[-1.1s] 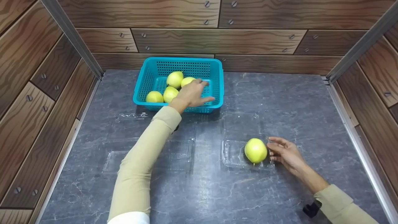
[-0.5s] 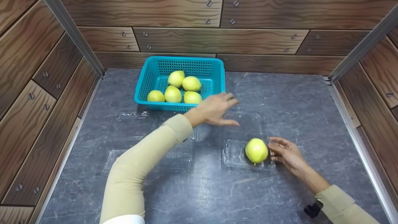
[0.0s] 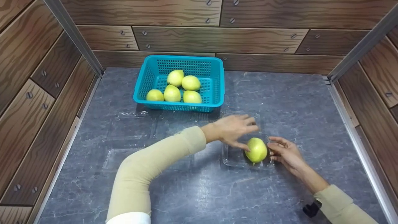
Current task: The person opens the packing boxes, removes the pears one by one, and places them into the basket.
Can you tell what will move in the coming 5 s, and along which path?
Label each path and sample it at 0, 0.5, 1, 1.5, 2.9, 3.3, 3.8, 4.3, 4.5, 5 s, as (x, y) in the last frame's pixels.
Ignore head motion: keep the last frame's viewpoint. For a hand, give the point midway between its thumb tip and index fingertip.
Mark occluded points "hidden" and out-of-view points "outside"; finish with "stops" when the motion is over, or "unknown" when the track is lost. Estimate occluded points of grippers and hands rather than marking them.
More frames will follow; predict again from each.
yellow-green pear: (256, 150) (256, 150) (256, 151) (256, 151) (254, 145) (249, 133) (234, 108) (220, 93) (216, 91) (211, 92)
left hand: (259, 142) (264, 157) (262, 159) (261, 159) (260, 152) (255, 141) (242, 116) (230, 99) (226, 97) (222, 98)

